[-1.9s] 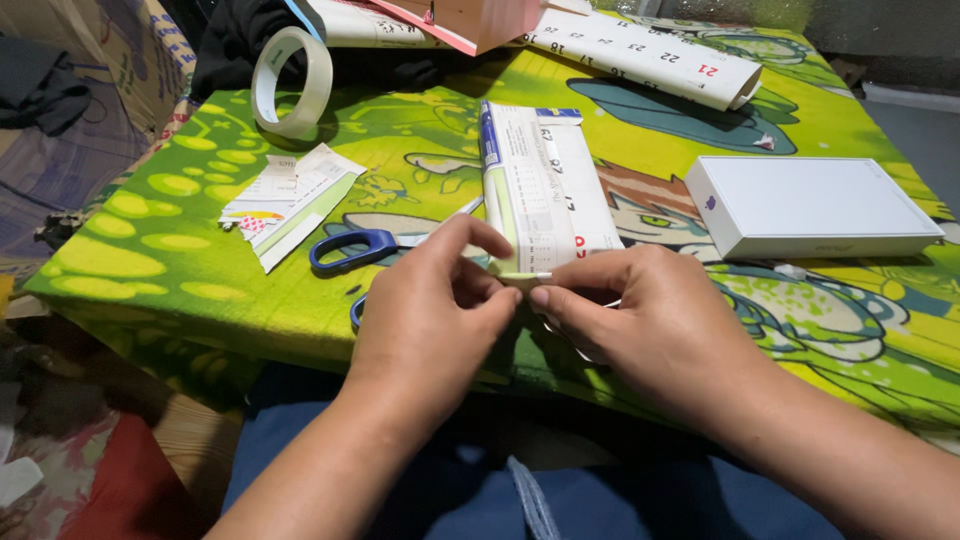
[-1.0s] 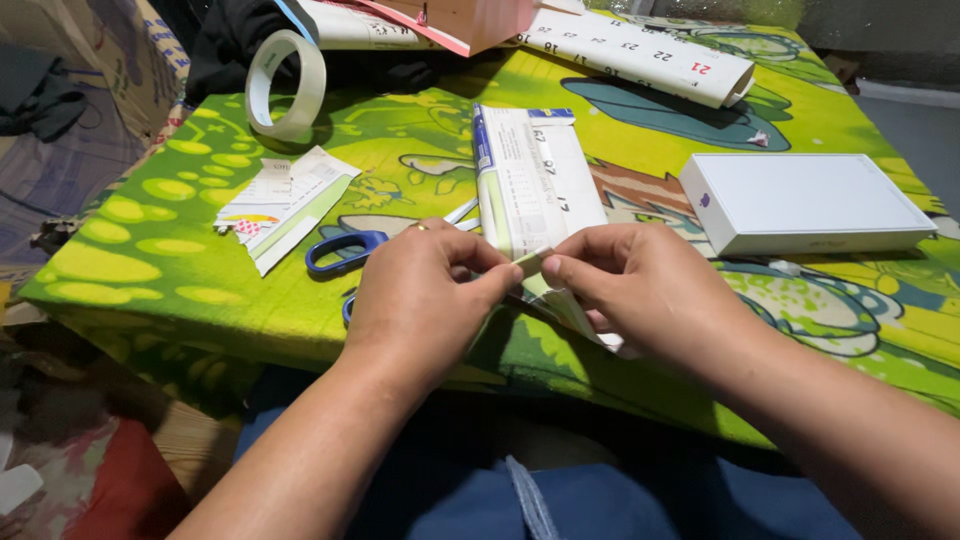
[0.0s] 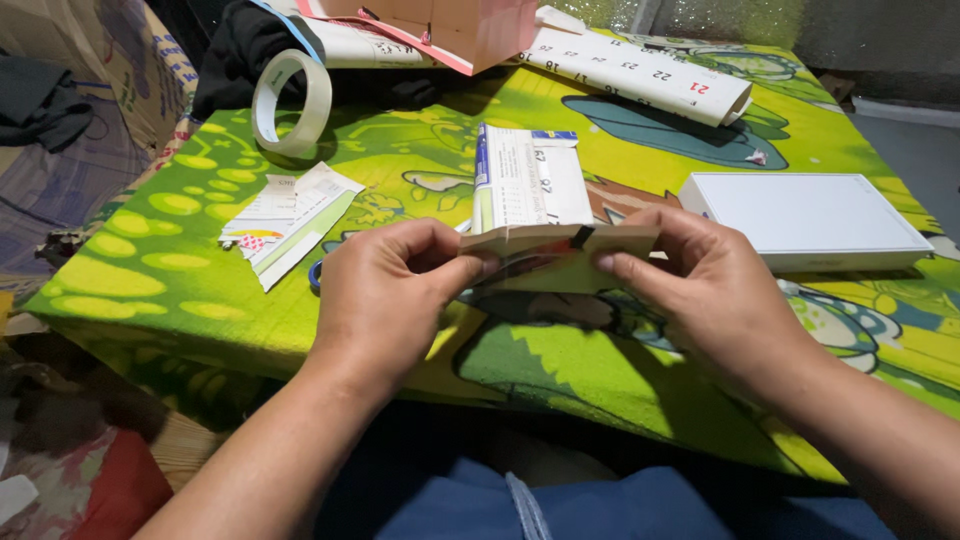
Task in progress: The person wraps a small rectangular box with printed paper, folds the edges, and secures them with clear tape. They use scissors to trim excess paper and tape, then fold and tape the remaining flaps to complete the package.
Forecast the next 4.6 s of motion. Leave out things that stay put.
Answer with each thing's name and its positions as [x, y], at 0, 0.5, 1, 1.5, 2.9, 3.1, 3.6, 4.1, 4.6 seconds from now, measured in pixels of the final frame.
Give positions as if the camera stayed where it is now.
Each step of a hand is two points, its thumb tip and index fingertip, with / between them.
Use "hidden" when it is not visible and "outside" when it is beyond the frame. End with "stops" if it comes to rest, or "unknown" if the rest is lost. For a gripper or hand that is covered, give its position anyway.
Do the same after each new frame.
box wrapped in calendar paper: [534, 207] [535, 204] [541, 206] [554, 216] [577, 194] [580, 196] [581, 214] [572, 224] [553, 224]
small black piece of tape: [582, 237] [569, 216] [567, 221] [582, 239] hidden hidden [593, 261] [531, 229] [480, 203]
left hand: [486, 264]/[472, 263] [479, 237]/[466, 256] [479, 228]/[463, 244] [496, 246]/[474, 262] [596, 259]/[587, 239] [603, 262]/[587, 244] [578, 270]/[576, 256] [540, 192]/[528, 198] [471, 189]/[459, 202]
right hand: [605, 265]/[594, 246] [590, 245]/[577, 209] [587, 237]/[577, 231] [607, 254]/[601, 259] [616, 256]/[611, 268] [615, 255]/[611, 268] [607, 256]/[611, 272] [598, 258]/[615, 279] [597, 260]/[621, 285]

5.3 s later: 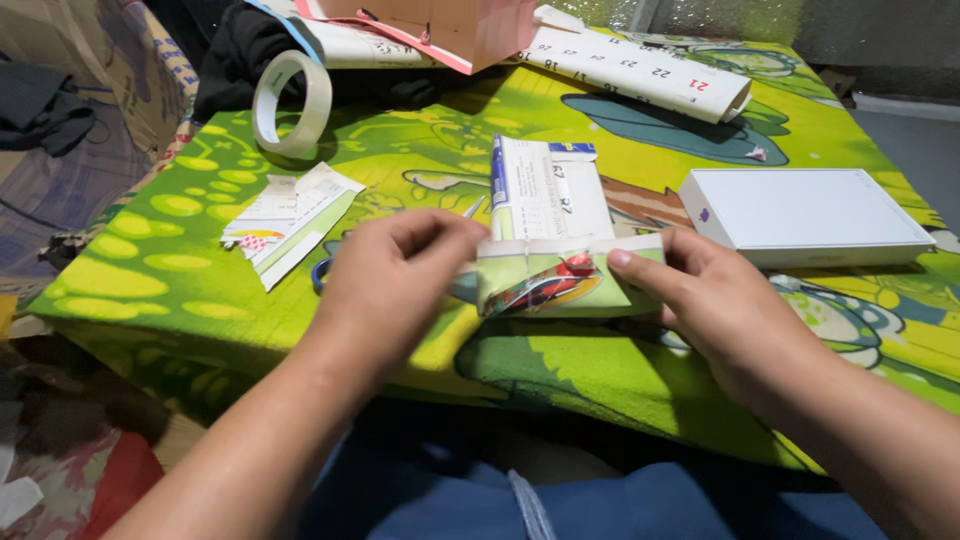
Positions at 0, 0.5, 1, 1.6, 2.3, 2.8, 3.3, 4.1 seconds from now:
box wrapped in calendar paper: [552, 224] [541, 228] [547, 229] [553, 218] [529, 230] [658, 218] [641, 231] [687, 226]
blue-handled scissors: [322, 273] [322, 273] [322, 273] [322, 273] [382, 269] [421, 267] [410, 277] [441, 257]
small black piece of tape: [446, 221] [425, 235] stops
left hand: [471, 237]/[481, 241] [495, 319]/[513, 291] [501, 316]/[502, 303] [483, 279]/[485, 270] [399, 253]/[393, 248] [415, 284]/[390, 237] [397, 288]/[382, 239] [439, 285]/[441, 257]
right hand: [611, 254]/[621, 270] [637, 359]/[615, 293] [632, 342]/[616, 313] [663, 200]/[629, 248] [557, 249]/[554, 232] [613, 251]/[610, 243] [598, 258]/[595, 248] [626, 245]/[630, 228]

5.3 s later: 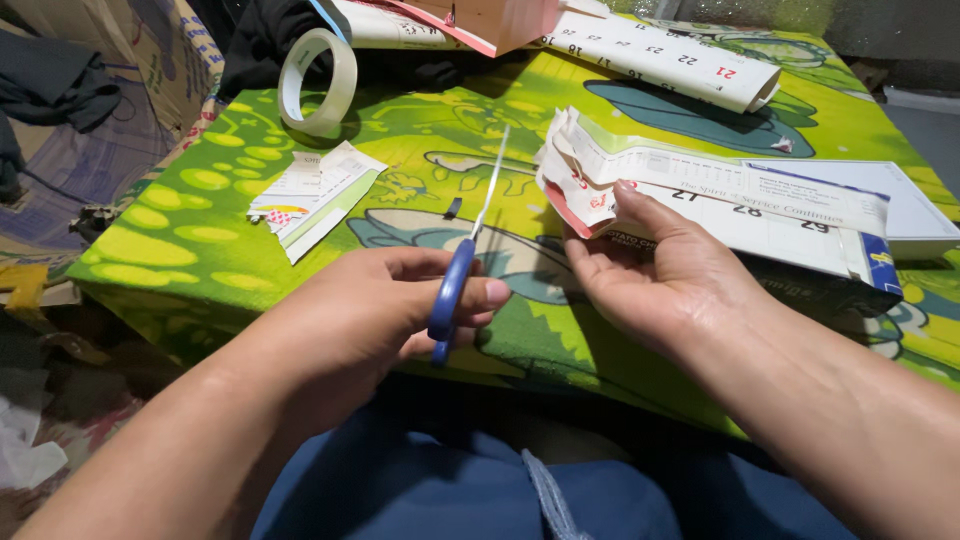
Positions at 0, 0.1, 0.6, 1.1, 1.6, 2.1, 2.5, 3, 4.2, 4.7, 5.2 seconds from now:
box wrapped in calendar paper: [727, 207] [726, 211] [725, 213] [716, 207] [710, 215] [703, 212] [700, 212] [690, 212] [670, 220] [680, 223] [671, 225]
blue-handled scissors: [468, 252] [471, 252] [484, 259] [518, 269] [509, 281] [515, 266] [509, 267] [511, 259] [510, 226] [514, 214] [463, 210]
left hand: [494, 289]/[492, 299] [505, 279]/[504, 295] [504, 294]/[501, 312] [534, 322]/[510, 322] [518, 332]/[500, 306] [531, 314]/[506, 303] [525, 315]/[503, 298] [527, 307]/[505, 294] [525, 264]/[507, 268] [527, 249]/[504, 254] [486, 234]/[480, 230]
right hand: [627, 185]/[605, 189] [630, 191]/[603, 194] [632, 192]/[613, 190] [631, 188]/[611, 191] [629, 197]/[613, 188] [619, 197]/[604, 189] [621, 193]/[605, 186] [609, 200]/[595, 192] [587, 226]/[577, 221] [590, 231]/[573, 224] [576, 235]/[559, 229]

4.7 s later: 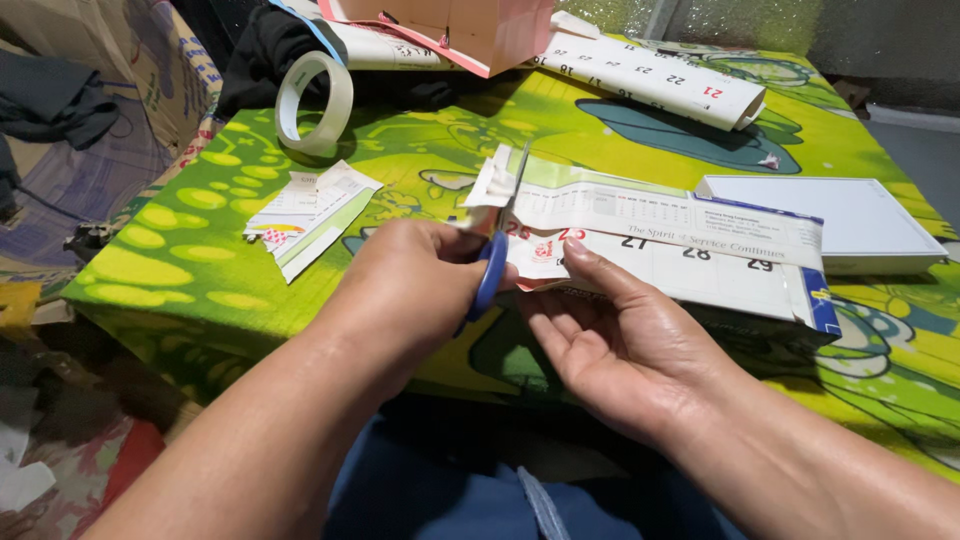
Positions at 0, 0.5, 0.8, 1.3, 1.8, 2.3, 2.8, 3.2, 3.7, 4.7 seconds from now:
box wrapped in calendar paper: [663, 241] [655, 244] [663, 244] [669, 247] [670, 249] [636, 238] [611, 212] [618, 203] [578, 207] [598, 199]
blue-handled scissors: [501, 234] [451, 229] [451, 273] [390, 251] [382, 218] [389, 236] [406, 225] [413, 278] [419, 307] [470, 357]
small black piece of tape: [443, 227] [443, 227] [443, 227] [400, 210] [359, 193] stops
white and red paper strip: hidden [445, 201] [445, 217] [388, 199] [360, 179] [359, 188] stops
left hand: [515, 267]/[493, 271] [474, 252]/[469, 248] [466, 297]/[469, 305] [393, 265]/[408, 276] [403, 255]/[390, 256] [389, 267]/[369, 234] [422, 262]/[422, 247] [417, 264]/[438, 284] [412, 298]/[436, 318] [499, 374]/[507, 396]
right hand: [576, 249]/[560, 242] [563, 253]/[547, 246] [570, 251]/[557, 245] [577, 249]/[564, 248] [578, 251]/[558, 250] [557, 265]/[535, 267] [573, 248]/[546, 236] [595, 252]/[567, 238] [580, 243]/[567, 239] [580, 254]/[608, 249]

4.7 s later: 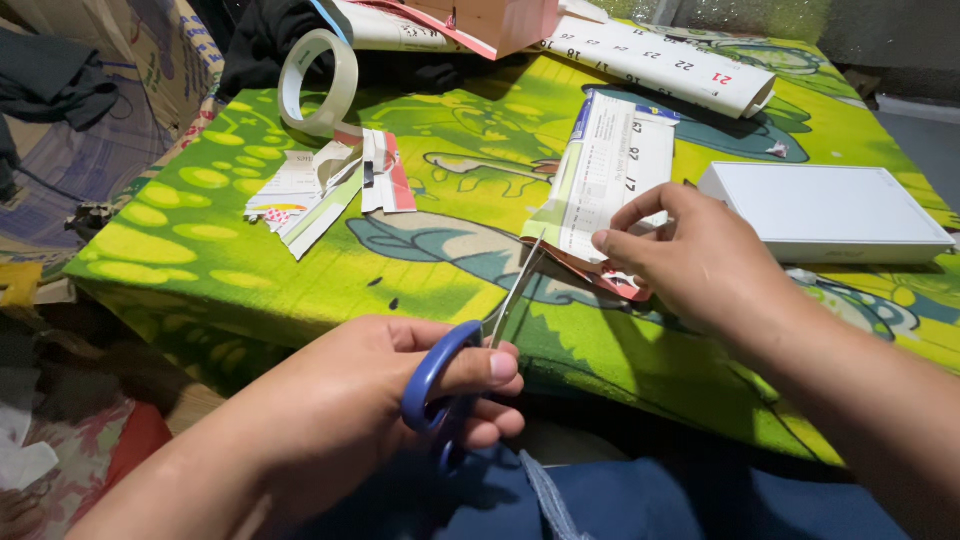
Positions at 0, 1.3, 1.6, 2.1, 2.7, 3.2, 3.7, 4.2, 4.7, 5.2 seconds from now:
blue-handled scissors: [483, 339] [498, 315] [508, 310] [510, 308] [511, 318] [514, 318] [521, 302] [486, 341] [479, 369] [494, 351]
left hand: [513, 357]/[519, 379] [525, 327]/[527, 345] [535, 334]/[545, 346] [538, 340]/[545, 349] [529, 343]/[540, 348] [535, 351]/[547, 347] [547, 335]/[555, 342] [499, 373]/[502, 387] [489, 415]/[490, 411] [511, 396]/[510, 400]
right hand: [592, 239]/[621, 235] [577, 250]/[570, 226] [579, 250]/[576, 225] [579, 252]/[575, 225] [584, 251]/[576, 223] [584, 251]/[578, 225] [587, 253]/[577, 226] [600, 242]/[581, 223] [598, 237]/[580, 218] [600, 232]/[582, 213]

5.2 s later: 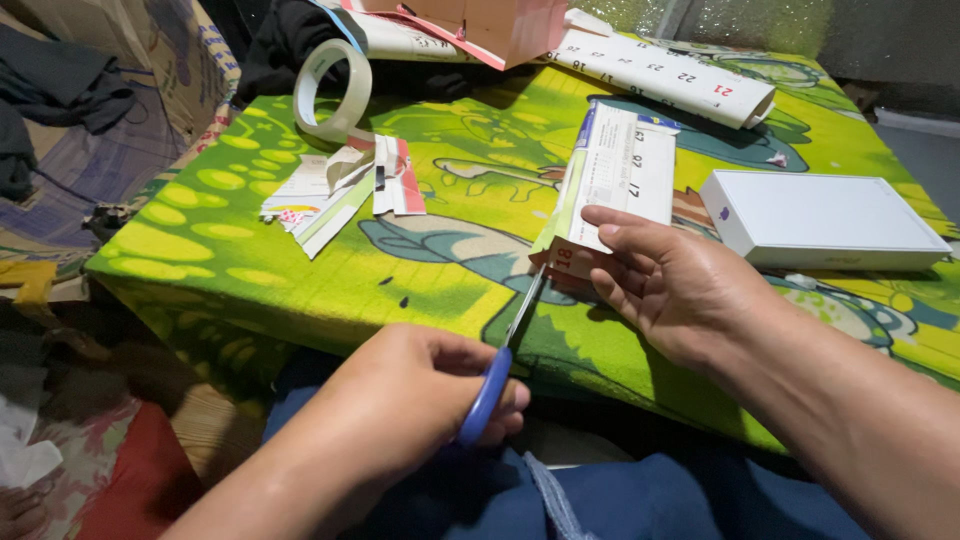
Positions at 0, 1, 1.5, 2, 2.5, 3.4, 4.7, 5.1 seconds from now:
box wrapped in calendar paper: [617, 189] [618, 188] [619, 189] [616, 190] [618, 191] [620, 192] [605, 193] [575, 190]
blue-handled scissors: [506, 351] [525, 334] [529, 330] [532, 326] [530, 325] [422, 277] hidden [354, 251]
left hand: [522, 394]/[520, 399] [548, 373]/[535, 372] [547, 369]/[532, 368] [555, 363]/[542, 367] [546, 371]/[544, 367] [417, 327]/[402, 284] [566, 190]/[557, 207] [546, 218]/[552, 219]
right hand: [608, 236]/[589, 218] [608, 236]/[586, 218] [606, 235]/[587, 217] [606, 236]/[586, 217] [613, 251]/[588, 228] [621, 245]/[601, 224] [640, 249]/[630, 206] [636, 208]/[619, 202]

